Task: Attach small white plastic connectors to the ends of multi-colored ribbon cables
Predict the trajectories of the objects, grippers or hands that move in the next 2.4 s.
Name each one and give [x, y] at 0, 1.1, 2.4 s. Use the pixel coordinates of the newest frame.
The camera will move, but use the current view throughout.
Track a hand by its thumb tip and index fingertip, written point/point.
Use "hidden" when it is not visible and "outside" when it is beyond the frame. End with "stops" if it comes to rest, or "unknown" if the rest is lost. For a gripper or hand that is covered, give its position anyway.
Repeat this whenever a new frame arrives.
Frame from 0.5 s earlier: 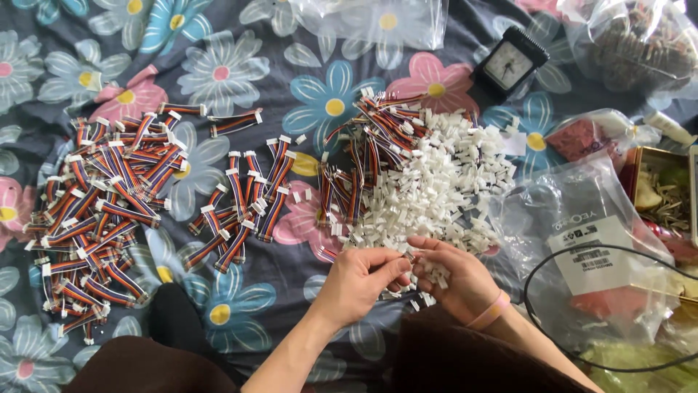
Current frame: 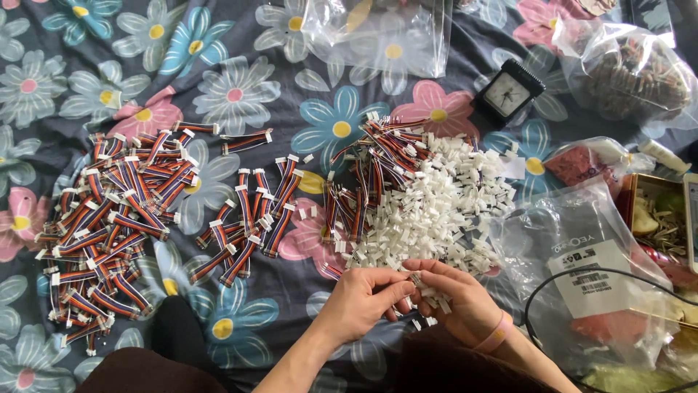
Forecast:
multi-colored ribbon cable: [401, 288] [401, 291] [384, 304]
left hand: [413, 285]/[415, 298] [414, 295]/[412, 312] [404, 296]/[403, 306]
right hand: [421, 275]/[406, 266] [421, 285]/[413, 272] [420, 286]/[415, 279]

